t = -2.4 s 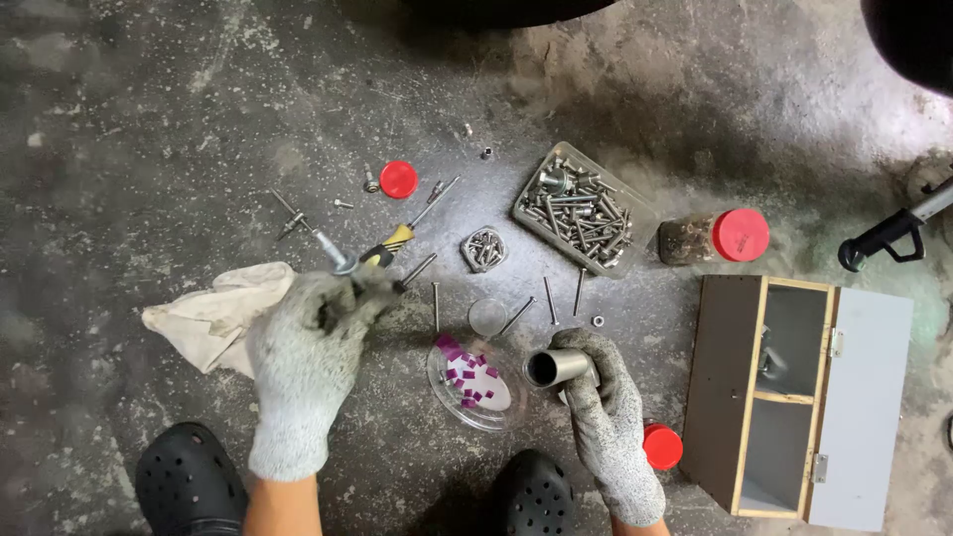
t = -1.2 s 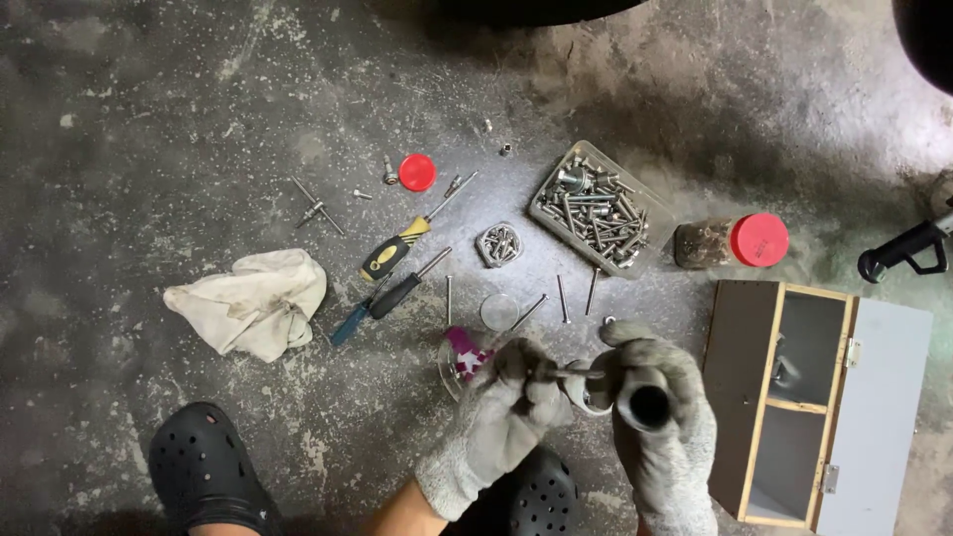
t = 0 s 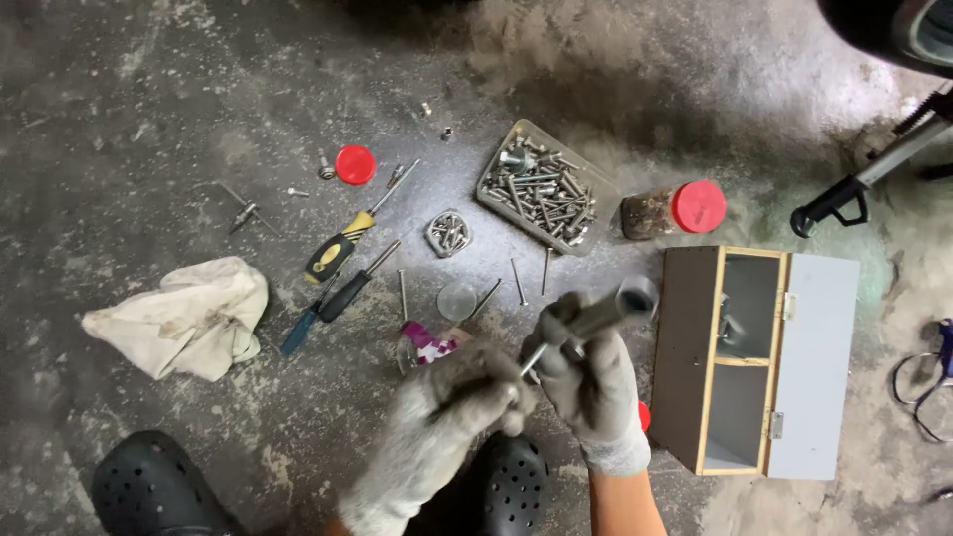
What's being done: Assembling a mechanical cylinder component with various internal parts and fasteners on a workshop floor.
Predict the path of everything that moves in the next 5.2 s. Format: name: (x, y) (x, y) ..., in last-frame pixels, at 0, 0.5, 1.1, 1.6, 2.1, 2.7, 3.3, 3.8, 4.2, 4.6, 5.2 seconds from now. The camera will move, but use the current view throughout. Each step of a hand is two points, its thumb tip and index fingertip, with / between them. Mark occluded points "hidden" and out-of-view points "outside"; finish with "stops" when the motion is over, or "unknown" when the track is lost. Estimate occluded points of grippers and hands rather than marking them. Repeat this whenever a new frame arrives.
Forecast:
hollow steel tube: (612, 310) (548, 390) (493, 377) hidden hidden hidden hidden hidden hidden hidden hidden
long bolt with round metal cap: (532, 360) (367, 412) (446, 286) (472, 417) (464, 410) (465, 406) (471, 397) (477, 389) (476, 371) (464, 364) (479, 363)
square metal end fitting: (573, 348) (553, 359) (530, 372) (537, 378) (533, 379) (539, 390) (542, 382) (556, 379) (557, 368) (547, 370) (543, 362)
left hand: (501, 392)/(515, 383) (373, 438)/(379, 437) (414, 382)/(434, 382) (423, 448)/(428, 447) (416, 442)/(419, 439) (409, 436)/(417, 437) (404, 412)/(421, 405) (423, 404)/(439, 403) (423, 391)/(427, 365) (408, 378)/(403, 332) (424, 400)/(423, 346)
right hand: (616, 346)/(570, 335) (563, 365)/(543, 339) (497, 395)/(514, 330) (520, 403)/(522, 346) (505, 414)/(513, 346) (511, 434)/(521, 374) (557, 399)/(532, 367) (576, 399)/(533, 358) (580, 389)/(538, 341) (563, 389)/(537, 347) (567, 381)/(526, 342)

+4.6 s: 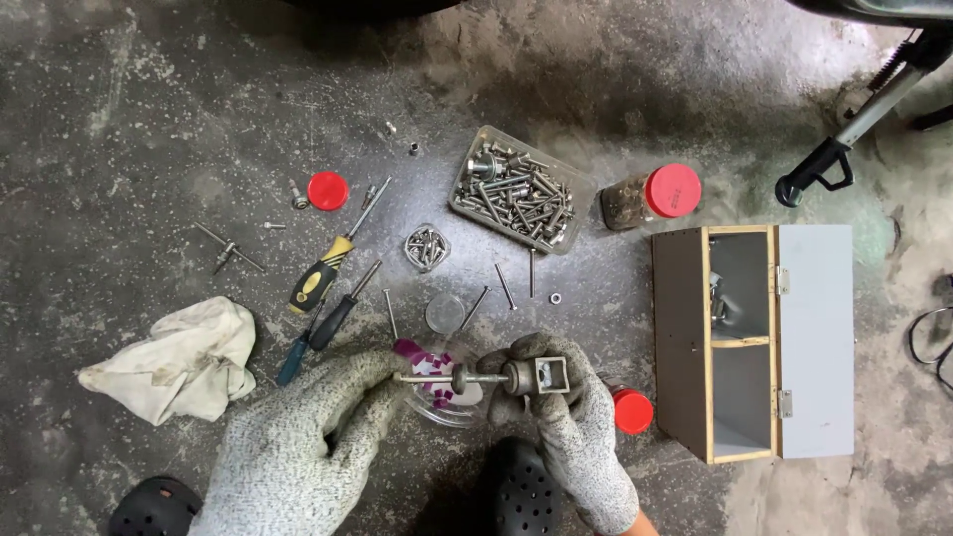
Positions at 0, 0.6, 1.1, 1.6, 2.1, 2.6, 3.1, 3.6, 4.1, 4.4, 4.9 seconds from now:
long bolt with round metal cap: (450, 378) (462, 378) (456, 381) (449, 380) (451, 381) (471, 403) (455, 411) (510, 391) (527, 453) (497, 384) hidden
square metal end fitting: (538, 375) (530, 369) (528, 368) (531, 371) (536, 372) (554, 373) (542, 385) (579, 366) (576, 393) (537, 334) (597, 377)
left hand: (390, 400)/(383, 353) (405, 423)/(402, 366) (397, 410)/(393, 378) (391, 403)/(382, 373) (401, 417)/(396, 360) (473, 495)/(476, 353) (508, 429)/(494, 366) (495, 431)/(477, 378) (480, 471)/(488, 459) (467, 429)/(472, 393) unknown
right hand: (551, 395)/(529, 352) (551, 389)/(515, 349) (547, 388)/(510, 345) (544, 388)/(513, 345) (551, 391)/(519, 343) (581, 386)/(530, 375) (568, 398)/(520, 390) (623, 374)/(549, 335) (618, 409)/(552, 381) (592, 356)/(590, 294) (578, 367)/(627, 326)

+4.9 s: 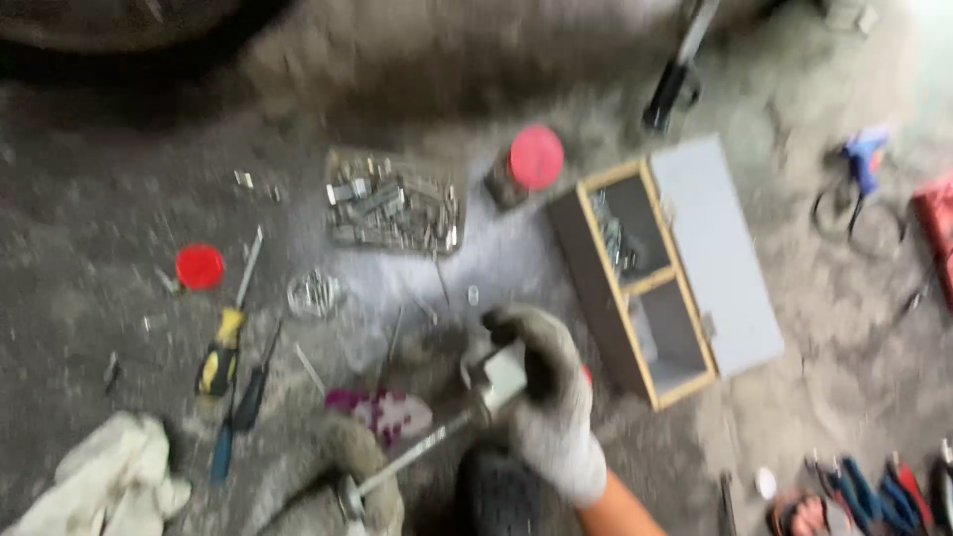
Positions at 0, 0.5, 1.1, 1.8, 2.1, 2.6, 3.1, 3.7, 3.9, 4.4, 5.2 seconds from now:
hollow steel tube: hidden hidden outside (348, 489) (324, 509) (331, 489) (339, 467) (278, 452) (289, 429) (307, 430) (298, 426)
long bolt with round metal cap: hidden hidden (415, 495) (403, 435) (398, 464) (393, 485) (394, 450) (379, 393) (365, 399) (374, 383) (361, 393)
square metal end fitting: (500, 377) (493, 451) hidden hidden hidden hidden hidden (388, 442) (379, 455) (391, 453) (379, 456)
right hand: (484, 371)/(512, 318) (473, 469)/(493, 393) (448, 483)/(435, 463) (426, 506)/(430, 387) (421, 477)/(428, 376) (401, 498)/(407, 425) (400, 468)/(407, 401) (386, 427)/(374, 403) (377, 440)/(371, 418) (396, 430)/(399, 396) (375, 438)/(370, 411)

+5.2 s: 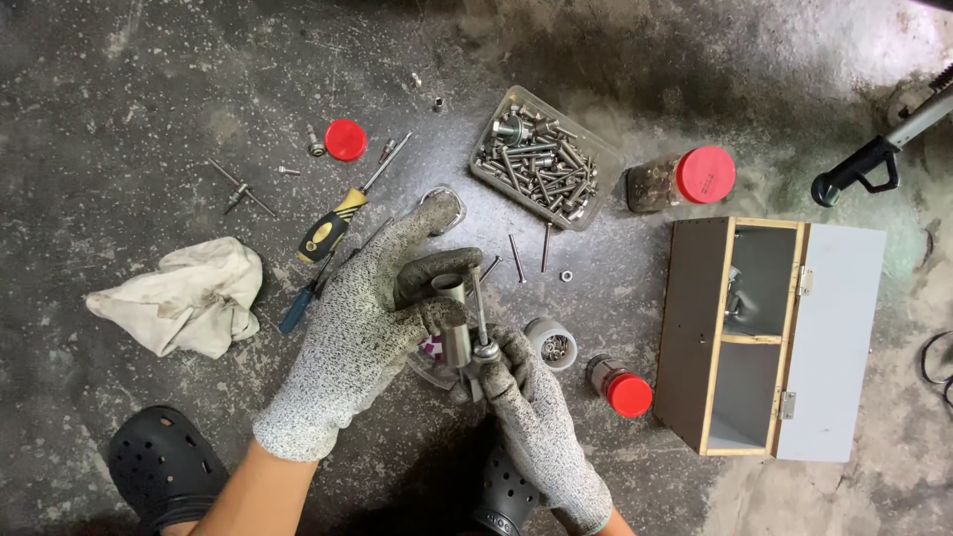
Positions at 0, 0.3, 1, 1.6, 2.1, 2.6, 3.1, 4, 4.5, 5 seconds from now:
hollow steel tube: (454, 320) (455, 320) (457, 321) (455, 319) (417, 291) (440, 273) (462, 321) (298, 248) (435, 360) (394, 335)
long bolt with round metal cap: (481, 314) (482, 313) (486, 312) (485, 309) (479, 309) (471, 339) (479, 362) (471, 327) (453, 351) (485, 350)
square metal end fitting: (476, 378) (478, 379) (481, 377) (482, 375) (482, 373) (474, 383) (473, 384) (488, 365) (497, 369) (530, 356)
left hand: (464, 303)/(443, 207) (459, 302)/(442, 207) (464, 297)/(445, 211) (454, 298)/(444, 216) (406, 264)/(408, 208) (419, 248)/(400, 178) (462, 320)/(446, 244) (367, 270)/(351, 196) (479, 388)/(482, 350) (453, 367)/(455, 346)
right hand: (487, 361)/(475, 333) (490, 357)/(471, 337) (498, 359)/(486, 332) (507, 358)/(501, 329) (505, 353)/(467, 342) (488, 363)/(470, 339) (489, 367)/(462, 340) (484, 382)/(501, 298) (476, 393)/(502, 298) (503, 369)/(515, 324)

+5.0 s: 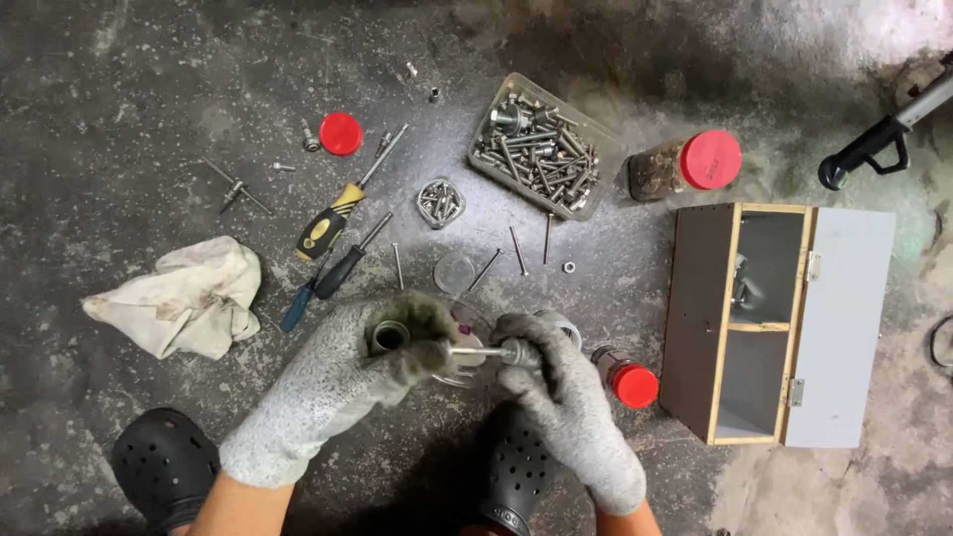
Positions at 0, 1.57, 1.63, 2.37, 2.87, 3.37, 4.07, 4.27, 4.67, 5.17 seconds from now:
hollow steel tube: (390, 338) hidden hidden hidden outside outside outside outside outside (242, 246)
long bolt with round metal cap: (484, 351) outside outside (88, 350) (198, 317) outside outside (64, 273) (195, 266) (247, 226)
square metal end fitting: (529, 356) outside outside (198, 358) (272, 307) (223, 333) (265, 328) (276, 327) (297, 325) (333, 294)
right hand: (502, 370)/(513, 324) outside/(198, 527) outside/(239, 513) (213, 365)/(218, 276) (172, 284)/(212, 214) (160, 325)/(175, 234) (155, 353)/(187, 245) (166, 333)/(193, 249) (243, 319)/(250, 280) (277, 293)/(291, 257)

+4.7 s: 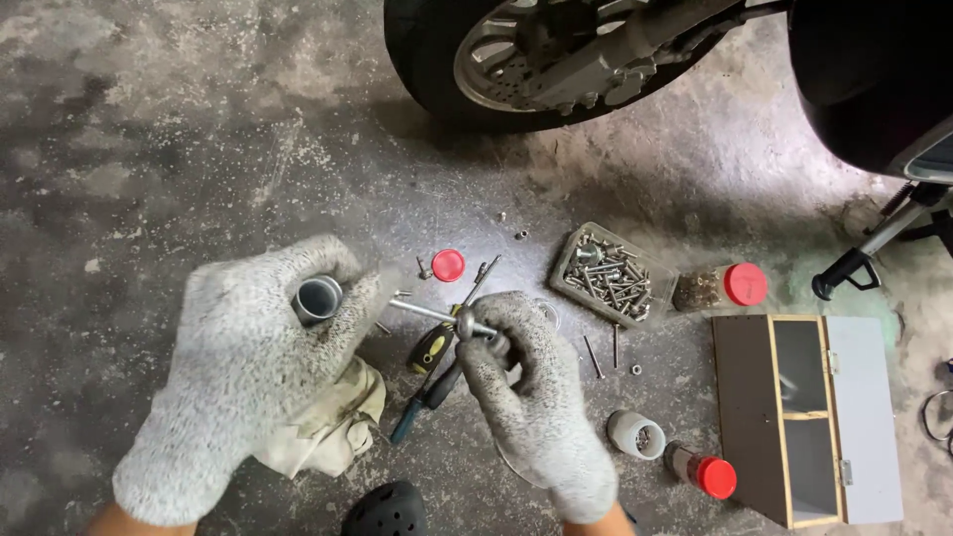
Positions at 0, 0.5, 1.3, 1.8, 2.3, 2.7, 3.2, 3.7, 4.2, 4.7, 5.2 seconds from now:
hollow steel tube: (317, 299) (401, 329) (333, 304) (438, 358) (436, 377) (462, 401) (522, 409) (557, 352) (558, 379) (523, 404) (518, 416)
long bolt with round metal cap: (441, 316) (448, 299) (345, 246) (345, 246) (345, 246) (345, 246) (346, 243) (375, 270) (456, 391) (455, 420) (467, 430)
square metal end fitting: (500, 347) (481, 349) (460, 351) (479, 377) (483, 395) hidden hidden hidden hidden hidden hidden
left hand: (389, 296)/(370, 296) (410, 280)/(449, 289) (331, 271)/(347, 278) (437, 390)/(439, 331) (438, 402)/(441, 342) (461, 417)/(464, 382) (333, 259)/(321, 241) (376, 284)/(388, 284) (419, 424)/(413, 402) (462, 449)/(464, 409) (448, 448)/(447, 419)
right hand: (466, 348)/(467, 324) (463, 341)/(463, 321) (453, 358)/(458, 327) (460, 379)/(466, 343) (467, 404)/(462, 364) (484, 426)/(475, 381) (535, 418)/(511, 395) (569, 371)/(570, 341) (581, 389)/(553, 347) (542, 418)/(546, 358) (542, 437)/(533, 384)

